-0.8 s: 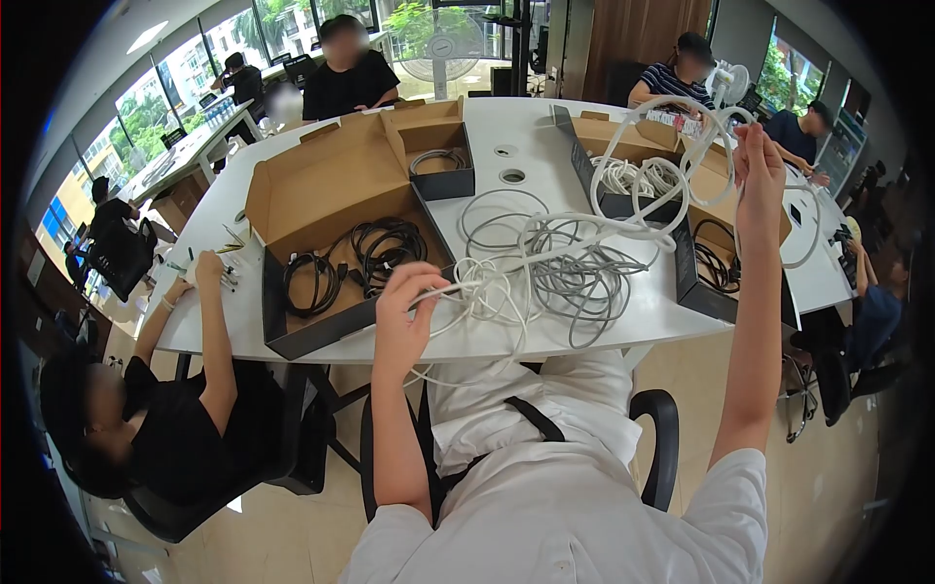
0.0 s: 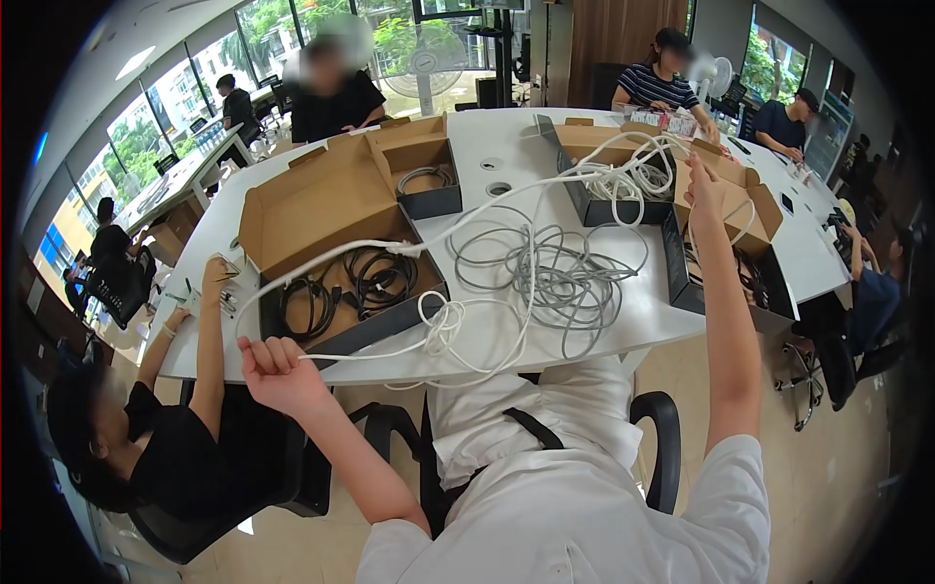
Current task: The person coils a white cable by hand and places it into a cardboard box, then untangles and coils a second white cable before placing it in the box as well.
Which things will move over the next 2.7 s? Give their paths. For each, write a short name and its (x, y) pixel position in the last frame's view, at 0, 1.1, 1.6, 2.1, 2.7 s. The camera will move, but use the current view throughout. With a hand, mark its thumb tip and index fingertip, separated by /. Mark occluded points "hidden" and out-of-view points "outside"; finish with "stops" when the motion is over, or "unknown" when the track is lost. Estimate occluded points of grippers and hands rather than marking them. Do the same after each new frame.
tangled white cable: (519, 255) (611, 248) (481, 293) (457, 315) (485, 281)
left hand: (246, 349)/(245, 337) (242, 368)/(244, 352) (290, 354)/(288, 348) (245, 413)/(247, 408) (291, 373)/(293, 345)
right hand: (694, 155)/(686, 162) (767, 123)/(753, 118) (567, 242)/(556, 222) (486, 373)/(481, 360) (575, 253)/(547, 251)

